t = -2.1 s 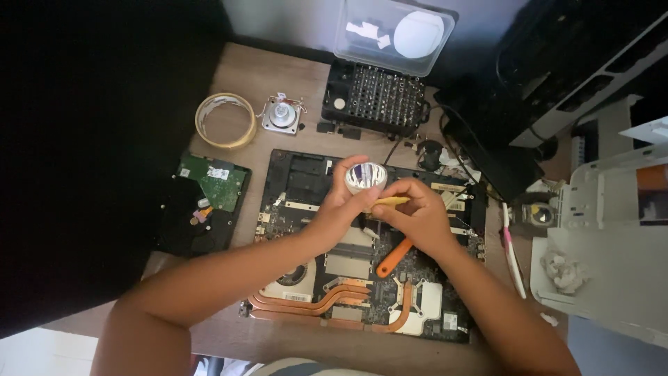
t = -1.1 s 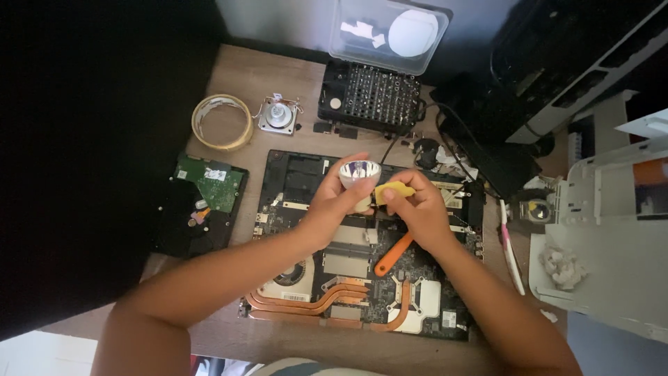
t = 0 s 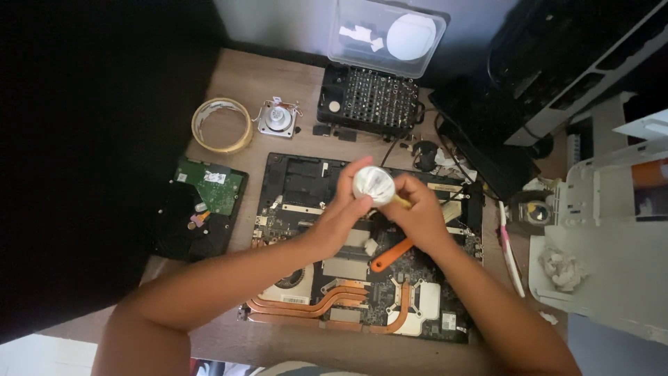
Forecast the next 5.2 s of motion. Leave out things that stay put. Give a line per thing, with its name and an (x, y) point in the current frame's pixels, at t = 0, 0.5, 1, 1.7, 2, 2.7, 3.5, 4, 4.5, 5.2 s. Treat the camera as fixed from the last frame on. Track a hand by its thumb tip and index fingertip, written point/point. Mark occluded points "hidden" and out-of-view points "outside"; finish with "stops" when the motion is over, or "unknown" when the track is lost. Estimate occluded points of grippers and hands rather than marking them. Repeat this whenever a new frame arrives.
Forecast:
silver reflector lamp bulb: (374, 185) (365, 178) (366, 182) (372, 190) (373, 193) (377, 219) (382, 227) (384, 226) (380, 220) (379, 214)
small yellow cleaning pad: (401, 201) hidden hidden (422, 183) (422, 175) (409, 203) (423, 205) (400, 206) (431, 206) (429, 202)
left hand: (369, 195)/(368, 158) (360, 186)/(357, 152) (358, 186)/(358, 156) (369, 200)/(371, 169) (380, 220)/(376, 172) (388, 239)/(391, 193) (390, 247)/(399, 192) (388, 247)/(399, 189) (384, 244)/(396, 182) (383, 238)/(393, 178)
right hand: (378, 203)/(387, 194) (366, 208)/(364, 200) (372, 209)/(367, 205) (431, 178)/(420, 175) (422, 175)/(421, 163) (409, 208)/(412, 192) (435, 219)/(421, 218) (406, 210)/(404, 212) (446, 198)/(427, 200) (441, 189)/(432, 193)

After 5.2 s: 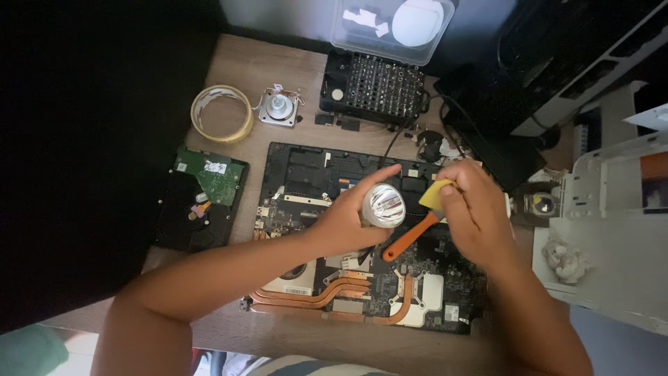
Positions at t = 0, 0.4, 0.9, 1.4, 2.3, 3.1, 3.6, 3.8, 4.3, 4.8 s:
silver reflector lamp bulb: (383, 206) (379, 195) (376, 192) (381, 202) stops
small yellow cleaning pad: (435, 194) (425, 170) stops
orange-handled paintbrush: (421, 228) (421, 228) (433, 221) (513, 210) (495, 227) (489, 221) (480, 221) stops
left hand: (386, 231)/(398, 170) (386, 220)/(390, 165) (387, 215)/(387, 166) (389, 225)/(396, 176) (388, 220)/(392, 167) stops
right hand: (447, 181)/(437, 185) (427, 221)/(427, 197) (436, 233)/(434, 227) (500, 202)/(522, 189) (467, 216)/(489, 206) (459, 215)/(488, 216) (451, 215)/(480, 216) stops

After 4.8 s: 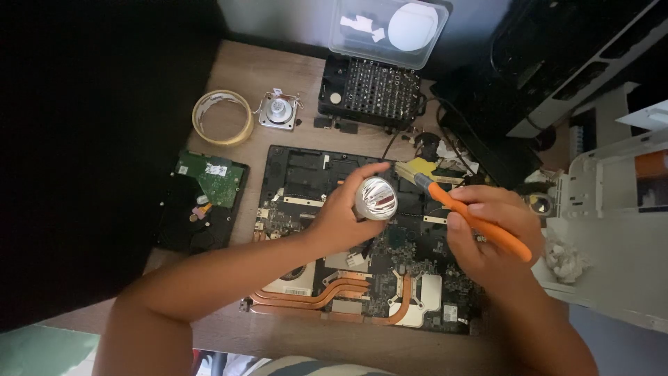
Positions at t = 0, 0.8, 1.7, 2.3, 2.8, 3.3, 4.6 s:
silver reflector lamp bulb: (376, 198) (382, 204) (378, 189) stops
orange-handled paintbrush: (462, 210) (486, 220) (487, 188) (471, 187) (465, 191) (454, 193) (465, 194)
left hand: (384, 220)/(386, 168) (394, 232)/(393, 186) (396, 218)/(379, 178) (389, 210)/(371, 174) (390, 207)/(380, 173) stops
right hand: (446, 215)/(473, 214) (486, 223)/(514, 209) (457, 185)/(465, 170) (458, 188)/(447, 170) (452, 193)/(437, 178) (439, 195)/(427, 181) (454, 196)/(441, 183)

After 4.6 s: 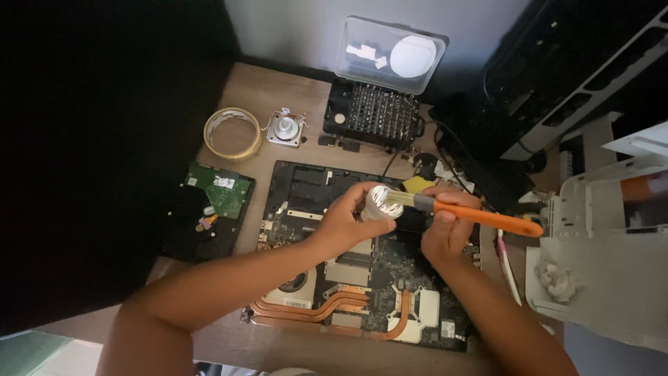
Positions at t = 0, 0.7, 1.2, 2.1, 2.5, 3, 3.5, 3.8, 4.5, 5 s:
orange-handled paintbrush: (462, 212) (462, 222) (458, 219) (445, 228) (454, 224) (441, 227) (440, 226) (439, 226) (449, 223) (444, 214)
right hand: (452, 214)/(440, 201) (451, 220)/(445, 210) (443, 216)/(437, 206) (421, 221)/(421, 209) (436, 219)/(432, 203) (423, 219)/(418, 207) (420, 219)/(415, 208) (418, 219)/(414, 206) (429, 217)/(424, 204) (422, 209)/(419, 201)

